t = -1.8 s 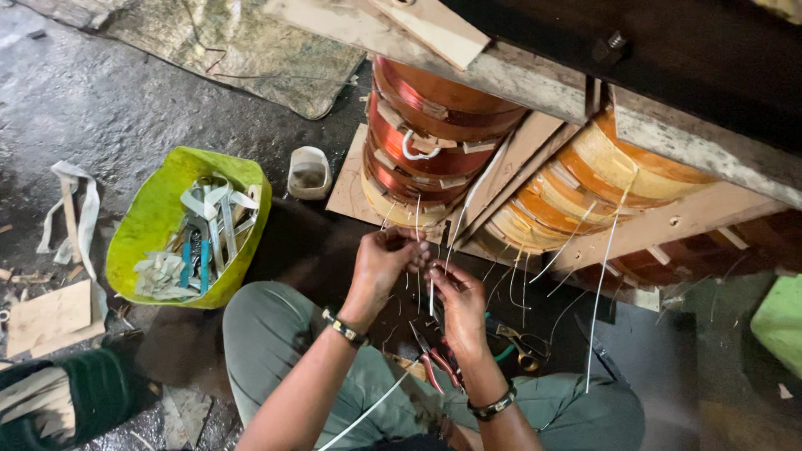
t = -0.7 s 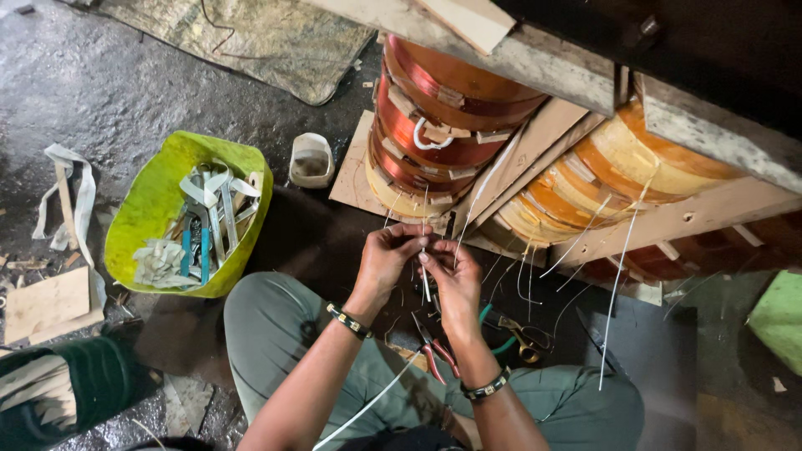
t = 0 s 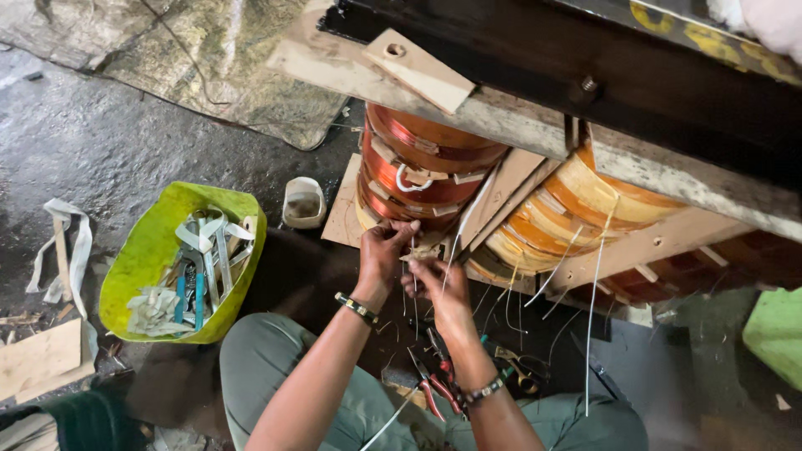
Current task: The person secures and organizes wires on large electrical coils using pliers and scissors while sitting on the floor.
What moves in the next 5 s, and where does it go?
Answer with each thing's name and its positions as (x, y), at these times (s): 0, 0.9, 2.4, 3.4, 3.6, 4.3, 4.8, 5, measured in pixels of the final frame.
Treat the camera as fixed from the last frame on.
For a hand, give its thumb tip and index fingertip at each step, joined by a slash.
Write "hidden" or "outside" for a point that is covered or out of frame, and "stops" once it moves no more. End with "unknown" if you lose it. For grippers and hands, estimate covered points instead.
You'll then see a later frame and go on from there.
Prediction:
white-sleeved coil lead wire: (472, 207) (477, 186) (475, 191) stops
left hand: (414, 223)/(411, 229) (466, 204)/(453, 195) (445, 218)/(446, 209) (440, 220)/(441, 219) (443, 221)/(450, 212) (427, 224)/(430, 221) stops
right hand: (412, 264)/(411, 265) (447, 253)/(461, 240) (450, 225)/(454, 215) (460, 220)/(451, 221) (460, 222)/(451, 222) stops

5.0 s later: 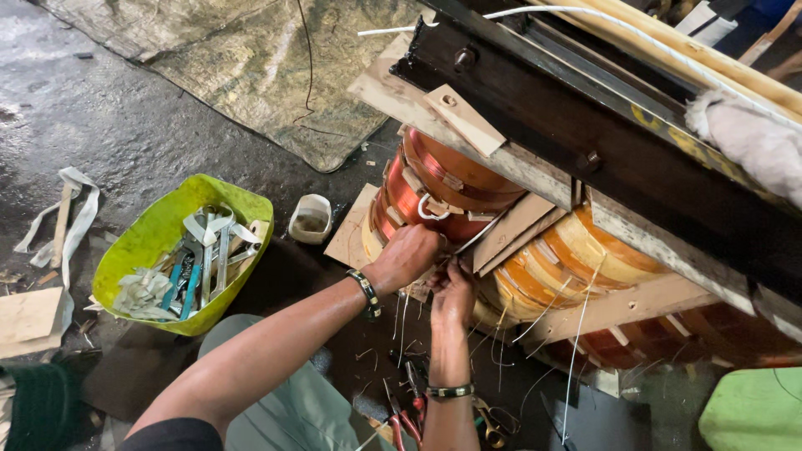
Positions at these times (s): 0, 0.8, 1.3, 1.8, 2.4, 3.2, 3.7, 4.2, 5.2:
right hand: (455, 261)/(450, 255) (441, 270)/(454, 258) (449, 260)/(447, 254) (451, 275)/(448, 271) (445, 270)/(455, 265) (451, 270)/(465, 264) (445, 269)/(438, 264) (447, 263)/(444, 260) (455, 275)/(465, 271)

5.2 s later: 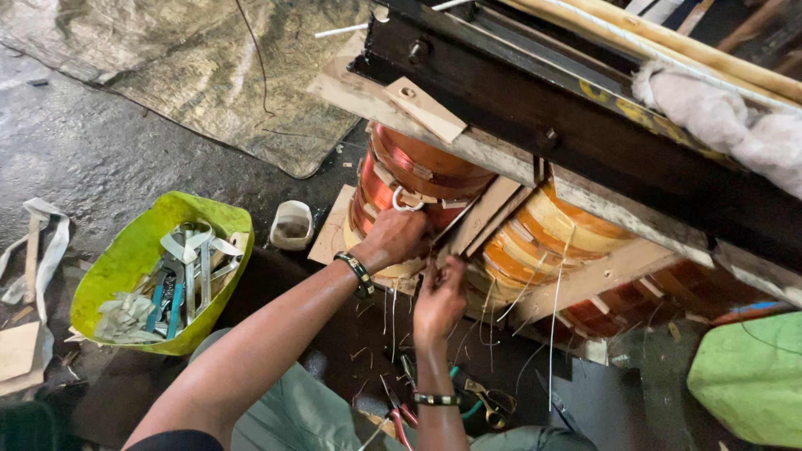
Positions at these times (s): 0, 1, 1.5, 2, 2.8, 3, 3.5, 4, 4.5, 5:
green-handled cutting pliers: (461, 393) (461, 393) (461, 393) (461, 393) (453, 365) (437, 389) (404, 285) (402, 280) (404, 277) (429, 358)
left hand: (426, 236)/(416, 234) (424, 239)/(425, 238) (422, 239)/(423, 235) (426, 236)/(419, 232) (431, 243)/(428, 232) (432, 243)/(431, 236) (426, 240)/(416, 234) (410, 240)/(406, 244) (411, 246)/(405, 249) (400, 239)/(398, 246)
right hand: (438, 264)/(447, 259) (433, 256)/(424, 263) (432, 255)/(438, 249) (434, 258)/(434, 257) (452, 410)/(438, 377) (454, 394)/(452, 376) (385, 292)/(382, 282) (389, 285)/(391, 277) (388, 285)/(387, 283) (416, 364)/(416, 378)

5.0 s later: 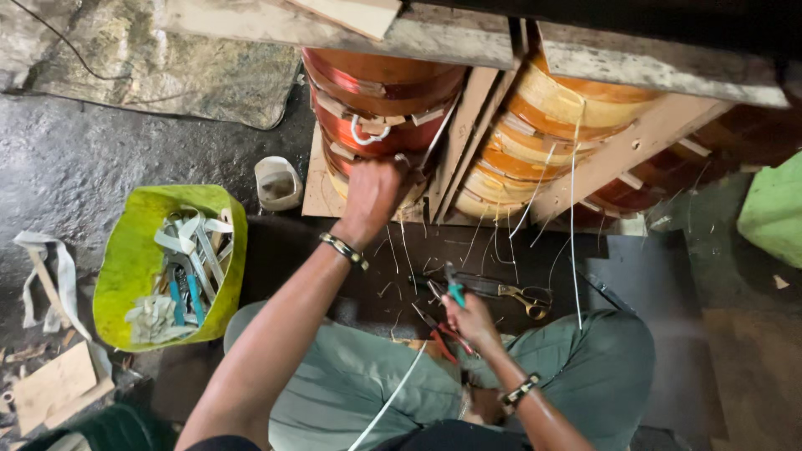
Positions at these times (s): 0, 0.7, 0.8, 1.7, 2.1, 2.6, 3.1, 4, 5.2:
green-handled cutting pliers: (454, 289) (485, 297) (490, 291) (439, 325) (442, 324) (450, 326) (443, 332) (453, 335) (481, 305)
long white insulating sleeving: (391, 397) (391, 397) (406, 364) (391, 354) (390, 365) (388, 359) (379, 345) (379, 344) (398, 375)
left hand: (390, 177)/(389, 185) (442, 265)/(408, 236) (433, 350)/(423, 333) (416, 310)/(411, 292) (421, 319)/(430, 304) (415, 303)/(423, 279) (426, 286)/(434, 262) (428, 282)/(432, 258) (442, 311)/(442, 306)
right hand: (443, 297)/(446, 310) (481, 303)/(490, 290) (481, 297)/(490, 286) (433, 337)/(428, 317) (436, 343)/(433, 334) (445, 339)/(436, 329) (436, 343)/(432, 327) (445, 348)/(437, 333) (455, 276)/(448, 281)

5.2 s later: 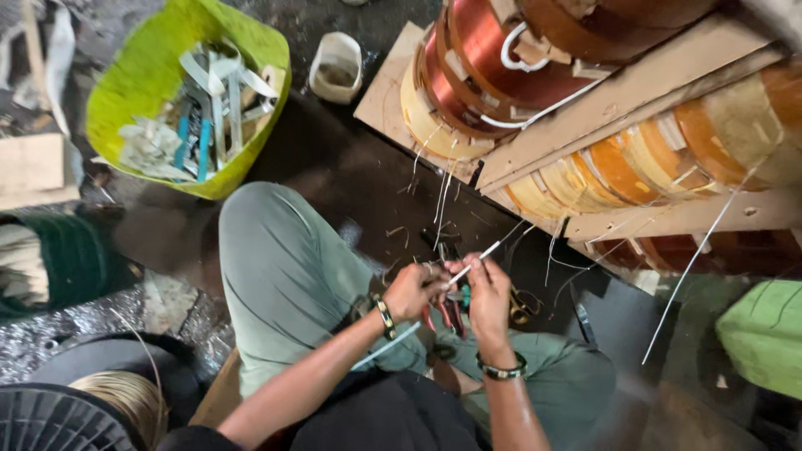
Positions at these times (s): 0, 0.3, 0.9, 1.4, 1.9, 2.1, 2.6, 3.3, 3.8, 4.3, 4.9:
long white insulating sleeving: (399, 337) (370, 366) (361, 354) stops
short white sleeve piece: (476, 262) (525, 249) (419, 225) (397, 223) (401, 221) (403, 218) hidden hidden (421, 174) (414, 164) (416, 141)
short white sleeve piece: hidden hidden (393, 154) (397, 163) (398, 163) (397, 169) (428, 163) (417, 161) (407, 159) (407, 141) (395, 193)
left hand: (447, 288)/(449, 283) (396, 306)/(402, 301) (415, 172)/(406, 155) (414, 173)/(418, 167) (417, 173)/(420, 168) (416, 180)/(417, 174) (439, 172)/(437, 163) (429, 172)/(418, 159) (426, 159)/(424, 166) (431, 147)/(425, 153) (394, 144)/(404, 165)
right hand: (475, 260)/(464, 261) (520, 251)/(507, 251) (415, 230)/(410, 221) (394, 230)/(401, 206) (397, 227)/(402, 203) (403, 216)/(399, 208) (364, 194)/(362, 183) (402, 184)/(407, 173) (420, 189)/(410, 191) (414, 188)/(406, 188) (412, 196)/(406, 192)

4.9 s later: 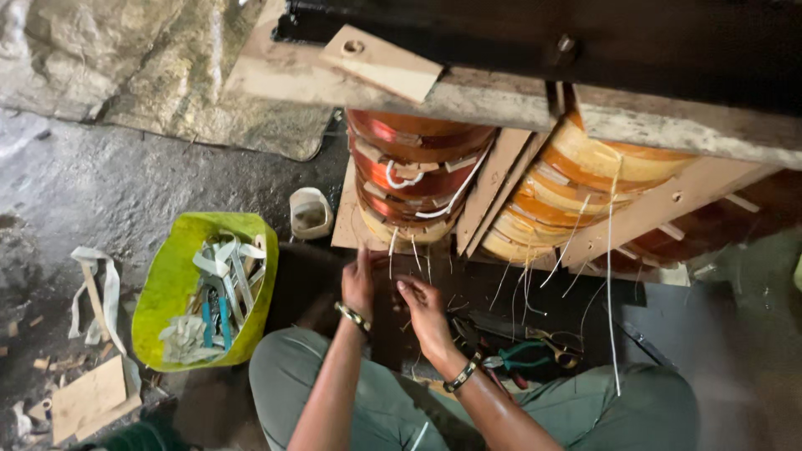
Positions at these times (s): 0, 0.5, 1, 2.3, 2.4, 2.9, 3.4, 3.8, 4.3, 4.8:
short white sleeve piece: (386, 288) (391, 328) (434, 357) (418, 326) (419, 327) (413, 283) (407, 274) (412, 269) (407, 263) hidden
left hand: (372, 247)/(391, 259) (396, 290)/(409, 276) (402, 237)/(408, 240) (407, 235)/(412, 236) (407, 235)/(412, 237) (406, 237)/(413, 239) (406, 242)/(412, 242) (402, 238)/(409, 249) (401, 235)/(402, 241) (411, 272)/(411, 266)
right hand: (401, 286)/(396, 283) (398, 309)/(398, 300) (429, 349)/(426, 335) (411, 313)/(413, 302) (412, 312)/(414, 302) (409, 268)/(418, 265) (407, 251)/(418, 251) (408, 261)/(404, 266) (406, 275)/(400, 281) (421, 277)/(413, 273)

